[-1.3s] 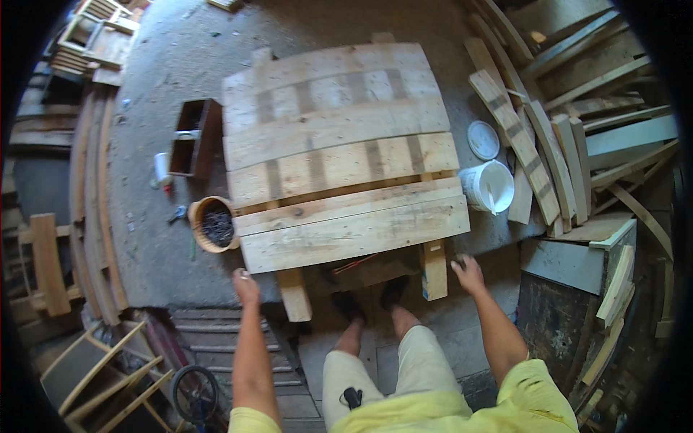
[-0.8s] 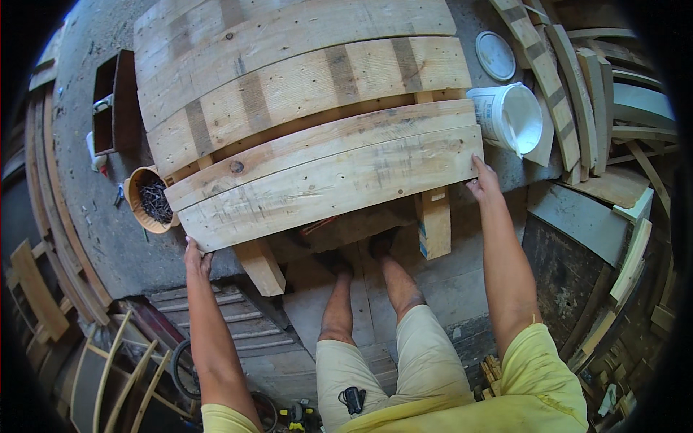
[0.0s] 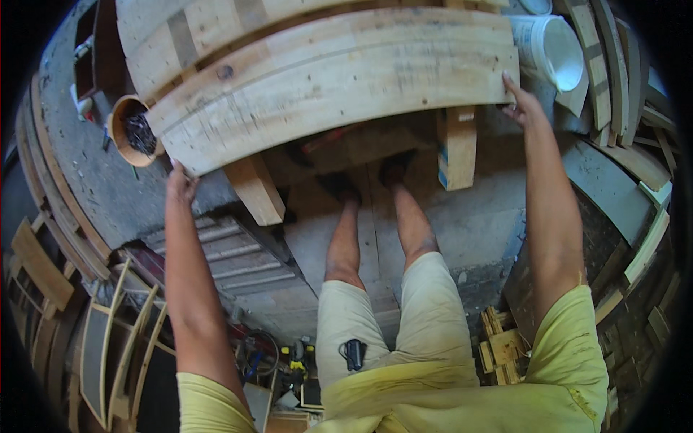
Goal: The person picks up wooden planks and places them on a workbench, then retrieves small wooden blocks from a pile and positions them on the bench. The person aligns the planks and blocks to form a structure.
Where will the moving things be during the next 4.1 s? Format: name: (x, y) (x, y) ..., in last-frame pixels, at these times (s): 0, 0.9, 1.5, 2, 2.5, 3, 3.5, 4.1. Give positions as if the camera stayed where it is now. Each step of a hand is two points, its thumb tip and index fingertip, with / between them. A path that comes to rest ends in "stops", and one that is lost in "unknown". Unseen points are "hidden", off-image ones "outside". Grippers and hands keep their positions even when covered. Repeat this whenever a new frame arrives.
wide pale wooden plank: (341, 90) (322, 81) (337, 79) (332, 82) (327, 86) (336, 83) stops

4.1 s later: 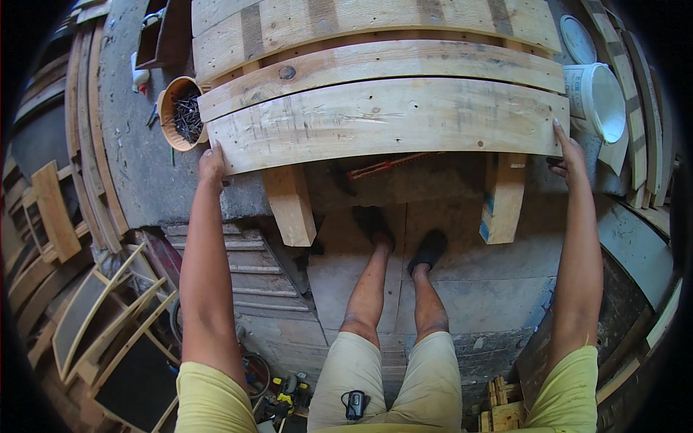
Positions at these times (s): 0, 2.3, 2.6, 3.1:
wide pale wooden plank: (390, 116) (388, 138) (375, 131) (356, 126)
narrow wooden plank with dark knot: (384, 58) (385, 80) (361, 77) (346, 74)
left hand: (217, 141)/(226, 149) (206, 118)/(201, 122) (211, 112)/(200, 116) (186, 138)/(175, 145)
right hand: (555, 123)/(560, 140) (551, 86)/(568, 95) (553, 86)/(570, 93) (553, 83)/(571, 86)

